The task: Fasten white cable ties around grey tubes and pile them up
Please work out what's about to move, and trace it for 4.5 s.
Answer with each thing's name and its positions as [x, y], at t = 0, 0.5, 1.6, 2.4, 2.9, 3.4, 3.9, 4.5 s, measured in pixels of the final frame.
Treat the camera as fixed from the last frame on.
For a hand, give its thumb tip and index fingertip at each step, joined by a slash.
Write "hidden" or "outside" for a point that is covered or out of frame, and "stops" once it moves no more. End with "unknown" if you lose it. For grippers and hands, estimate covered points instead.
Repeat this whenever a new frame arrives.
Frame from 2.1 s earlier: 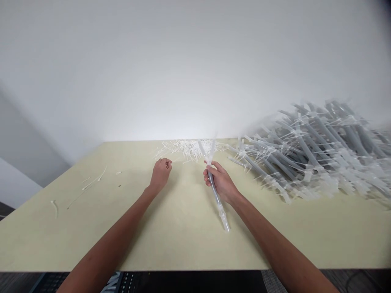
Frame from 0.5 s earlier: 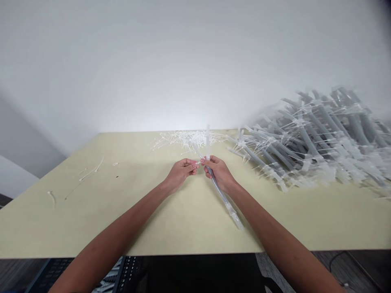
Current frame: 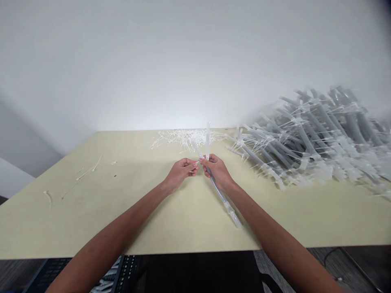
left hand: [197, 164]/[196, 166] [197, 164]/[195, 168] [194, 163]/[196, 166] [197, 164]/[198, 176] [199, 165]/[199, 178] [197, 161]/[197, 165] [197, 162]/[197, 166] [198, 166]/[198, 178]
right hand: [202, 160]/[204, 160] [199, 162]/[203, 161] [206, 157]/[201, 156] [204, 159]/[201, 161] [205, 159]/[200, 156] [205, 157]/[197, 155] [206, 157]/[197, 158] [202, 161]/[199, 160]

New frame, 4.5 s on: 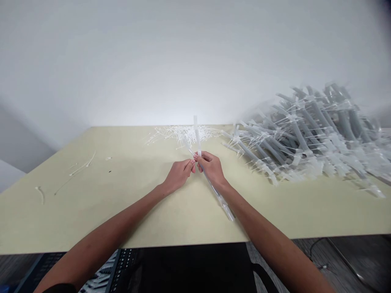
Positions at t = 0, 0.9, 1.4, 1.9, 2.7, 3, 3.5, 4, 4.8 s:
grey Y-shaped tube: [206, 177] [215, 174] [212, 178] [211, 178] [213, 179] stops
white cable tie: hidden [179, 148] [189, 156] [191, 156] [197, 157] [196, 157] [195, 157] [197, 161] [197, 161]
left hand: [193, 161]/[193, 174] [174, 151]/[174, 153] [185, 153]/[186, 161] [185, 153]/[187, 161] [192, 158]/[193, 165] [191, 158]/[193, 164] [190, 159]/[195, 161] [196, 163]/[195, 169] [196, 163]/[196, 168]
right hand: [197, 156]/[195, 155] [205, 153]/[201, 153] [203, 154]/[200, 158] [203, 153]/[197, 152] [210, 145]/[199, 154] [209, 146]/[197, 155] [209, 146]/[197, 156] [201, 154]/[199, 157] [200, 155]/[200, 159]

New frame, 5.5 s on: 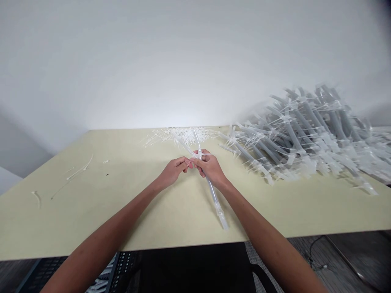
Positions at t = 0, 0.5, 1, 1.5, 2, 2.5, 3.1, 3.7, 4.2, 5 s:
right hand: [193, 159]/[194, 156] [192, 162]/[192, 159] [193, 160]/[193, 160] [193, 160]/[194, 160] [193, 160]/[194, 159] [193, 159]/[194, 160] [192, 160]/[195, 163] [200, 152]/[195, 155] [198, 153]/[192, 162] [197, 154]/[194, 161]

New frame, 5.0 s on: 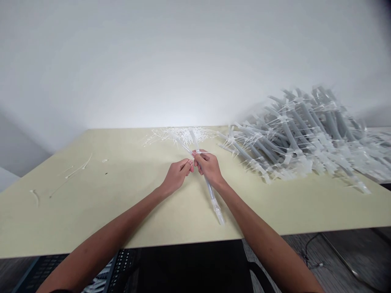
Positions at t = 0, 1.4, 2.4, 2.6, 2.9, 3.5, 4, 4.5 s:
grey Y-shaped tube: [207, 181] [208, 180] [199, 175] [197, 175] [199, 178] [201, 178] [203, 178] [206, 176]
white cable tie: [192, 160] [190, 160] [186, 158] [185, 156] [188, 157] stops
left hand: [191, 162]/[191, 173] [187, 161]/[189, 172] [184, 154]/[186, 159] [182, 153]/[185, 158] [189, 157]/[189, 162] [188, 156]/[190, 162] [187, 160]/[188, 174] [180, 155]/[184, 165]
right hand: [196, 153]/[193, 160] [197, 153]/[192, 156] [189, 161]/[201, 140] [191, 157]/[205, 144] [192, 154]/[187, 157] [195, 152]/[191, 162] [193, 155]/[190, 155] [198, 152]/[194, 156]

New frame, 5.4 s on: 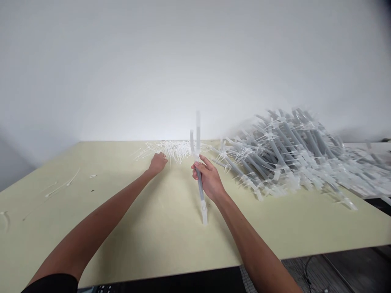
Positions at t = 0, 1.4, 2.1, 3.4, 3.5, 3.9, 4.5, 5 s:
grey Y-shaped tube: [200, 179] [193, 186] [196, 182] [191, 187] [192, 187] [195, 190] stops
white cable tie: [165, 156] [176, 170] [172, 164] [182, 171] [183, 173] [182, 175] stops
left hand: [165, 160]/[166, 158] [181, 172]/[183, 169] [169, 167]/[170, 168] [176, 174]/[180, 175] [178, 175]/[181, 175] stops
right hand: [198, 164]/[198, 157] [188, 172]/[190, 169] [197, 165]/[194, 164] [195, 164]/[186, 169] [193, 165]/[185, 169] [187, 170]/[186, 172] [184, 173]/[186, 174] [184, 174]/[186, 172]

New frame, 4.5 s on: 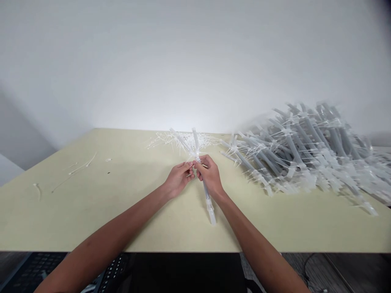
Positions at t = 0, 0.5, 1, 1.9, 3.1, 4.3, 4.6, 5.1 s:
grey Y-shaped tube: [204, 181] [206, 182] [207, 181] [205, 176] [193, 158] [203, 173] [200, 174] [194, 180]
left hand: [192, 164]/[193, 168] [192, 163]/[193, 167] [192, 164]/[187, 171] [192, 160]/[195, 162] [189, 158]/[191, 166] [192, 159]/[195, 172] [193, 160]/[197, 164] [197, 163]/[201, 169]
right hand: [197, 162]/[197, 163] [196, 163]/[198, 162] [199, 160]/[198, 160] [199, 162]/[196, 159] [193, 161]/[192, 155] [203, 154]/[194, 160] [202, 154]/[194, 155] [199, 157]/[195, 159]

